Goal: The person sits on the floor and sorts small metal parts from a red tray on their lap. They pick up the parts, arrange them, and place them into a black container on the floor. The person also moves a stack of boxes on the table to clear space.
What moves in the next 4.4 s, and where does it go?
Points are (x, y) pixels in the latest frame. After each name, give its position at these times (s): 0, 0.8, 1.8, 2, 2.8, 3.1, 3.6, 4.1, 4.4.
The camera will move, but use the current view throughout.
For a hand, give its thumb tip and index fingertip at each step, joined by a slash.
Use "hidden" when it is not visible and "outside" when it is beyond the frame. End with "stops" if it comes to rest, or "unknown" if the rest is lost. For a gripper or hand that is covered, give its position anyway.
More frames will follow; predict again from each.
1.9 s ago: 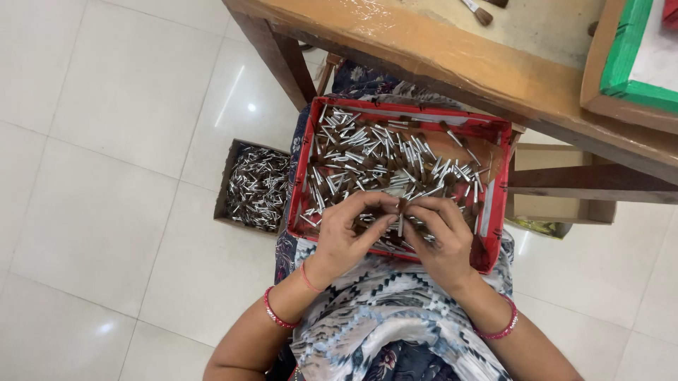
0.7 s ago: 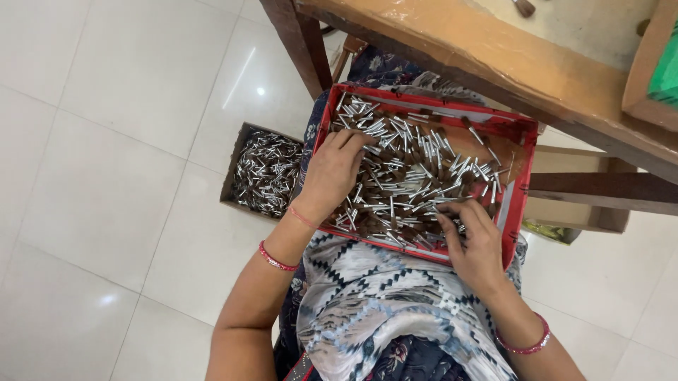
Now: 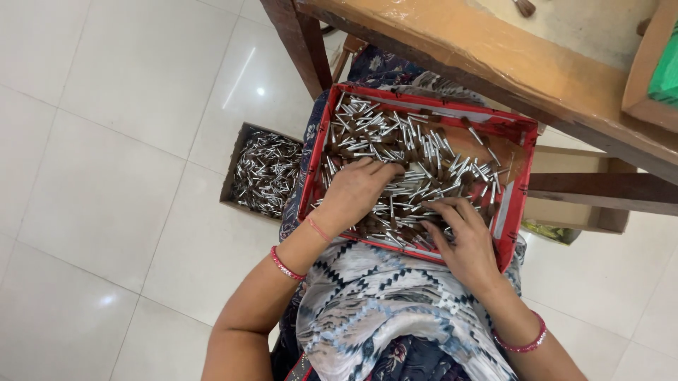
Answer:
bundle of small brown-bristled brushes with metal ferrules: (445, 229) (448, 221) (439, 219) (434, 217) outside outside outside outside outside
left hand: (382, 184)/(397, 169) (392, 191)/(391, 183) (411, 207)/(415, 196) (413, 214)/(418, 201) (385, 179)/(388, 172) (369, 174)/(372, 168) outside outside outside
right hand: (427, 224)/(428, 203) (432, 219)/(434, 202) (421, 224)/(431, 200) (415, 222)/(427, 197) outside outside outside outside outside

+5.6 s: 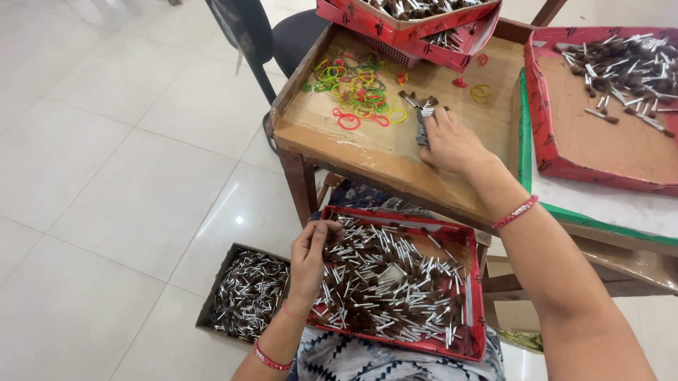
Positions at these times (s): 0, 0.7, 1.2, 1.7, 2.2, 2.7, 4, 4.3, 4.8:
bundle of small brown-bristled brushes with metal ferrules: (426, 127) (458, 151) (421, 283) (415, 270) (416, 259) hidden hidden hidden hidden
left hand: (320, 225)/(338, 228) (341, 229)/(352, 231) (435, 303)/(449, 251) (419, 252)/(412, 228) (382, 223)/(403, 217) (438, 251)/(440, 232) (431, 246)/(429, 227) (412, 228)/(407, 208) (415, 225)/(408, 207)
right hand: (424, 153)/(429, 124) (448, 143)/(448, 140) (415, 266)/(407, 253) (416, 250)/(404, 246) (429, 247)/(411, 234) (434, 247)/(419, 224) (438, 243)/(420, 222) (430, 246)/(416, 236) (436, 242)/(418, 230)

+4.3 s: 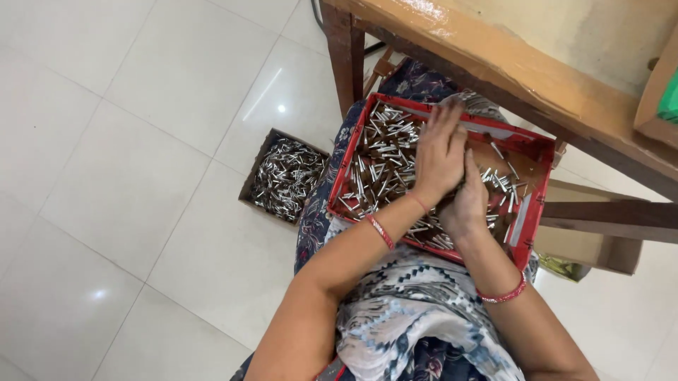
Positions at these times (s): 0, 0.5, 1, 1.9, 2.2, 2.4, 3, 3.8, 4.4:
left hand: (463, 127)/(461, 103) (467, 124)/(462, 102) (471, 130)/(473, 108) (471, 130)/(473, 109) (495, 156)/(496, 126) (495, 163)/(497, 137) (473, 131)/(475, 106) (488, 133)/(491, 110) (500, 173)/(509, 150)
right hand: (479, 154)/(463, 142) (488, 148)/(468, 134) (486, 152)/(465, 138) (485, 147)/(464, 127) (496, 151)/(477, 123) (491, 151)/(470, 124) (479, 151)/(460, 134) (491, 141)/(469, 124) (497, 153)/(472, 128)

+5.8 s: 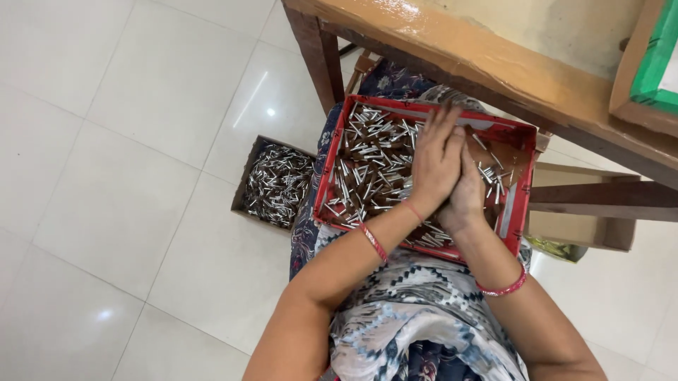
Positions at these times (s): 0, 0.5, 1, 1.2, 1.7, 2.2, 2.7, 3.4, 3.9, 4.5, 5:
left hand: (460, 131)/(459, 105) (457, 128)/(457, 105) (477, 142)/(481, 115) (472, 137)/(473, 114) (462, 141)/(463, 119) (456, 146)/(459, 124) (475, 142)/(475, 114) (477, 151)/(483, 126) (481, 163)/(484, 134) (463, 137)/(467, 112) (462, 139)/(462, 114)
right hand: (469, 148)/(449, 133) (469, 150)/(450, 135) (485, 147)/(464, 132) (482, 146)/(463, 124) (477, 147)/(461, 130) (465, 157)/(447, 135) (484, 147)/(468, 122) (489, 145)/(463, 125) (478, 149)/(456, 124) (476, 149)/(457, 133) (476, 154)/(458, 136)

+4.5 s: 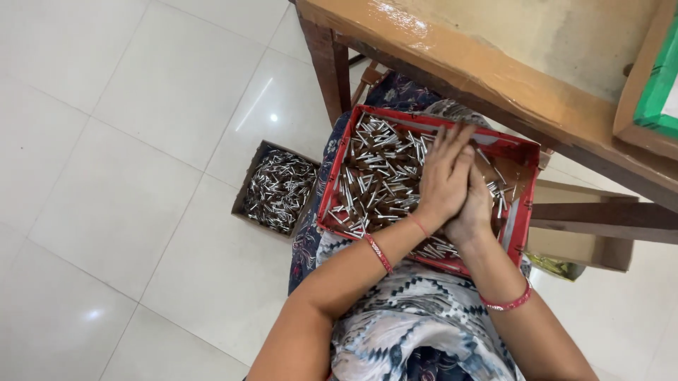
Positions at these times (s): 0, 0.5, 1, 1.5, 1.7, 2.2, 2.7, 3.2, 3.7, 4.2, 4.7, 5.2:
left hand: (468, 149)/(473, 125) (467, 150)/(468, 126) (479, 155)/(477, 128) (478, 156)/(484, 138) (497, 175)/(507, 149) (501, 176)/(508, 156) (523, 187)/(532, 165) (510, 181)/(518, 156) (513, 181)/(515, 152) (513, 182)/(523, 160) (518, 189)/(527, 170) (515, 187)/(521, 163)
right hand: (480, 161)/(461, 144) (479, 166)/(463, 147) (486, 169)/(476, 145) (512, 161)/(482, 146) (518, 166)/(482, 139) (523, 170)/(483, 139) (548, 174)/(498, 145) (537, 172)/(489, 139) (530, 163)/(480, 137) (536, 169)/(489, 141) (536, 173)/(490, 143) (534, 161)/(485, 144)

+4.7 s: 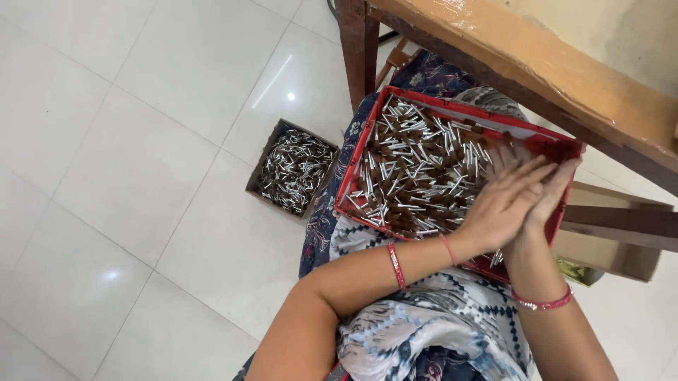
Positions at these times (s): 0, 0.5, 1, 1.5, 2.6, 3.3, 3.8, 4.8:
left hand: (537, 190)/(548, 170) (534, 187)/(542, 162) (537, 198)/(547, 169) (384, 172)/(387, 162) (420, 178)/(419, 189) (443, 194)/(441, 187) (444, 190)/(438, 185) (450, 201)/(458, 193)
right hand: (558, 174)/(510, 140) (557, 160)/(505, 140) (570, 166)/(506, 140) (547, 165)/(520, 149) (424, 208)/(430, 197) (442, 207)/(459, 190) (440, 209)/(476, 172) (460, 210)/(447, 181)

